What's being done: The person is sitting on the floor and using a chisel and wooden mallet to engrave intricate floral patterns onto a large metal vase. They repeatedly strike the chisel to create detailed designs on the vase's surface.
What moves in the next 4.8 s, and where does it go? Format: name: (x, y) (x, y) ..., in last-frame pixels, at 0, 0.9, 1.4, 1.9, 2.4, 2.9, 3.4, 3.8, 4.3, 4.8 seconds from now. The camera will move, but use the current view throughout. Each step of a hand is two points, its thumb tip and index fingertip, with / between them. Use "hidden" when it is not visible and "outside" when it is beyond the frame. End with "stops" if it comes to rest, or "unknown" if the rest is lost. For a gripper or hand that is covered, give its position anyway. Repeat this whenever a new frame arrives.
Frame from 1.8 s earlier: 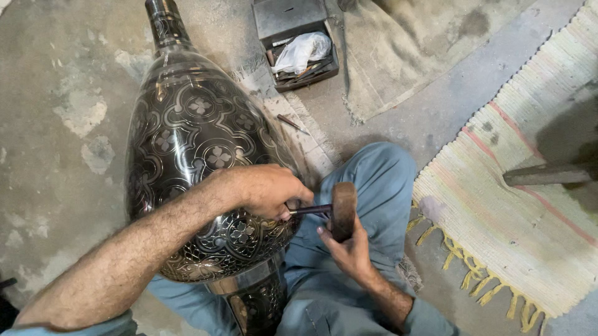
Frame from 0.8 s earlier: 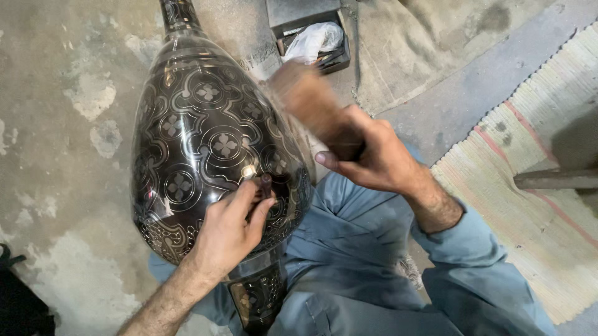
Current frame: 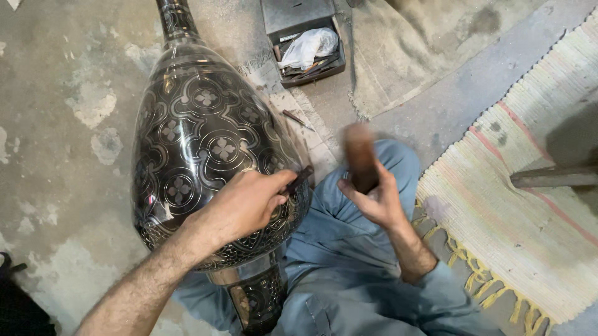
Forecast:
thin dark metal chisel: (295, 182) (275, 185) (258, 192) (250, 206) (231, 209) (268, 192) (286, 177) (307, 191) (306, 196) (279, 180)
wooden stick mallet: (362, 163) (340, 184) (323, 123) (292, 154) (319, 150) (329, 195) (326, 189) (331, 190) (358, 198) (330, 186)
left hand: (285, 197)/(295, 176) (275, 205)/(278, 181) (263, 208)/(256, 191) (264, 210)/(250, 197) (250, 214)/(239, 202) (272, 203)/(264, 180) (284, 199)/(288, 172) (289, 207)/(305, 193) (289, 210)/(307, 193) (273, 198)/(274, 176)
right hand: (337, 183)/(349, 165) (322, 207)/(335, 188) (312, 163)/(322, 144) (306, 172)/(301, 141) (325, 170)/(328, 145) (323, 223)/(331, 203) (327, 213)/(335, 191) (313, 211)/(324, 188) (325, 205)/(338, 194) (320, 214)/(328, 191)

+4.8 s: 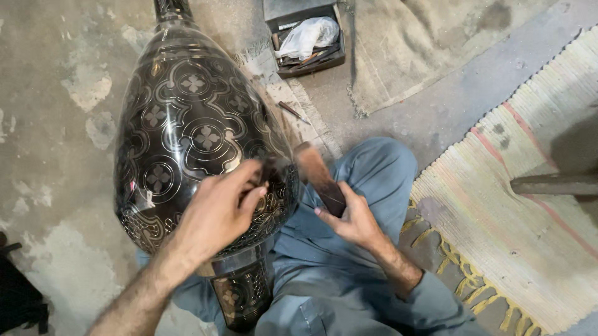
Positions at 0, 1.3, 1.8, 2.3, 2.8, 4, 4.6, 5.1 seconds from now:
thin dark metal chisel: (267, 174) (256, 186) (287, 173) (297, 196) (298, 214) (298, 181) (251, 188) (249, 191)
wooden stick mallet: (323, 182) (301, 153) (352, 153) (335, 203) (344, 229) (363, 181) (311, 169) (292, 153)
left hand: (261, 192)/(262, 169) (259, 196)/(255, 177) (273, 194)/(286, 172) (274, 208)/(299, 196) (270, 213)/(301, 211) (278, 198)/(296, 179) (260, 201)/(252, 188) (259, 200)/(246, 195)
right hand: (310, 210)/(321, 187) (321, 165)/(317, 136) (322, 181)/(332, 160) (309, 212)/(326, 199) (297, 222)/(311, 207) (322, 192)/(337, 178) (318, 192)/(327, 171) (329, 167)/(315, 136)

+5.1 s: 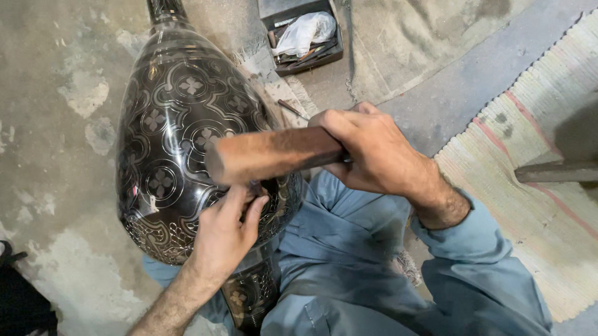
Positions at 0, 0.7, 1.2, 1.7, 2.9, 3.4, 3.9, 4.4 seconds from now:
thin dark metal chisel: (252, 191) (286, 168) (293, 176) (303, 183) (303, 214) (306, 174) (258, 186) (258, 196)
wooden stick mallet: (294, 151) (324, 147) (333, 163) (362, 182) (352, 233) (338, 217) (316, 160) (322, 160)
left hand: (263, 200)/(249, 196) (274, 190)/(280, 164) (280, 196)/(286, 175) (285, 199)/(301, 180) (276, 218)/(306, 210) (295, 189)/(313, 165) (261, 207)/(254, 186) (262, 208)/(256, 193)
right hand: (332, 164)/(317, 133) (328, 181)/(333, 156) (326, 179)/(335, 154) (322, 191)/(338, 174) (316, 237)/(324, 221) (312, 233)/(324, 211) (331, 181)/(336, 155) (345, 171)/(337, 142)

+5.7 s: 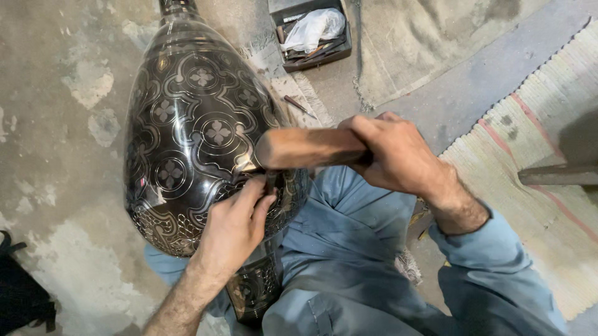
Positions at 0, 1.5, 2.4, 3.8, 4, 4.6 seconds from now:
thin dark metal chisel: (269, 182) (251, 203) (232, 244) (173, 250) (175, 240) (169, 214)
wooden stick mallet: (327, 148) (313, 162) (332, 178) (382, 159) stops
left hand: (270, 200)/(263, 179) (260, 211)/(253, 201) (248, 231)/(236, 226) (186, 235)/(170, 236) (188, 227)/(175, 227) (184, 214)/(172, 203)
right hand: (361, 161)/(342, 133) (340, 182)/(332, 149) (351, 184)/(336, 153) (355, 165)/(368, 151) stops

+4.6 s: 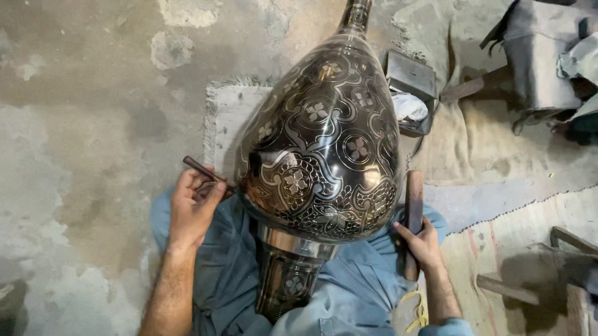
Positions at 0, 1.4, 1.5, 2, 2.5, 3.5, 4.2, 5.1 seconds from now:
thin dark metal chisel: (206, 173) (294, 137) (295, 133) (300, 135) (332, 132) (319, 129) (289, 135) (265, 152)
wooden stick mallet: (413, 222) (324, 85) (322, 63) (336, 84) (391, 124) (375, 101) (303, 62) (268, 68)
left hand: (224, 181)/(214, 164) (300, 158)/(299, 126) (301, 157)/(301, 123) (301, 160)/(303, 129) (314, 156)/(338, 126) (308, 153)/(321, 121) (297, 155)/(290, 131) (286, 161)/(269, 151)
right hand: (391, 216)/(399, 212) (355, 86)/(337, 62) (355, 91)/(339, 65) (370, 95)/(365, 72) (396, 156)/(407, 126) (390, 126)/(395, 97) (340, 84)/(335, 54) (291, 66)/(260, 45)

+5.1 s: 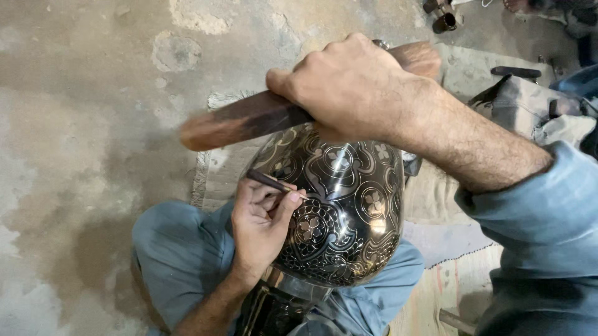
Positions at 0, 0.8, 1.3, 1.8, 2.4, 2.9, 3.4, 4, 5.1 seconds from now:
thin dark metal chisel: (273, 183) (283, 172) (294, 162) (324, 165) (313, 163) (295, 163) (272, 181) (262, 191) (299, 161)
wooden stick mallet: (294, 105) (269, 101) (324, 116) (369, 93) (341, 84) (321, 72) (272, 140) (229, 124) (259, 69)
left hand: (294, 195)/(276, 183) (298, 189)/(289, 173) (305, 184)/(303, 158) (314, 188)/(334, 160) (306, 186)/(318, 161) (298, 184)/(300, 163) (290, 192)/(276, 179) (285, 197)/(266, 186) (303, 187)/(307, 157)
right hand: (318, 107)/(291, 81) (322, 120)/(299, 101) (355, 126)/(341, 102) (375, 152)/(379, 117) (357, 146)/(358, 110) (348, 135)/(341, 104) (307, 134)/(290, 121) (278, 119)/(250, 88) (296, 128)/(297, 86)

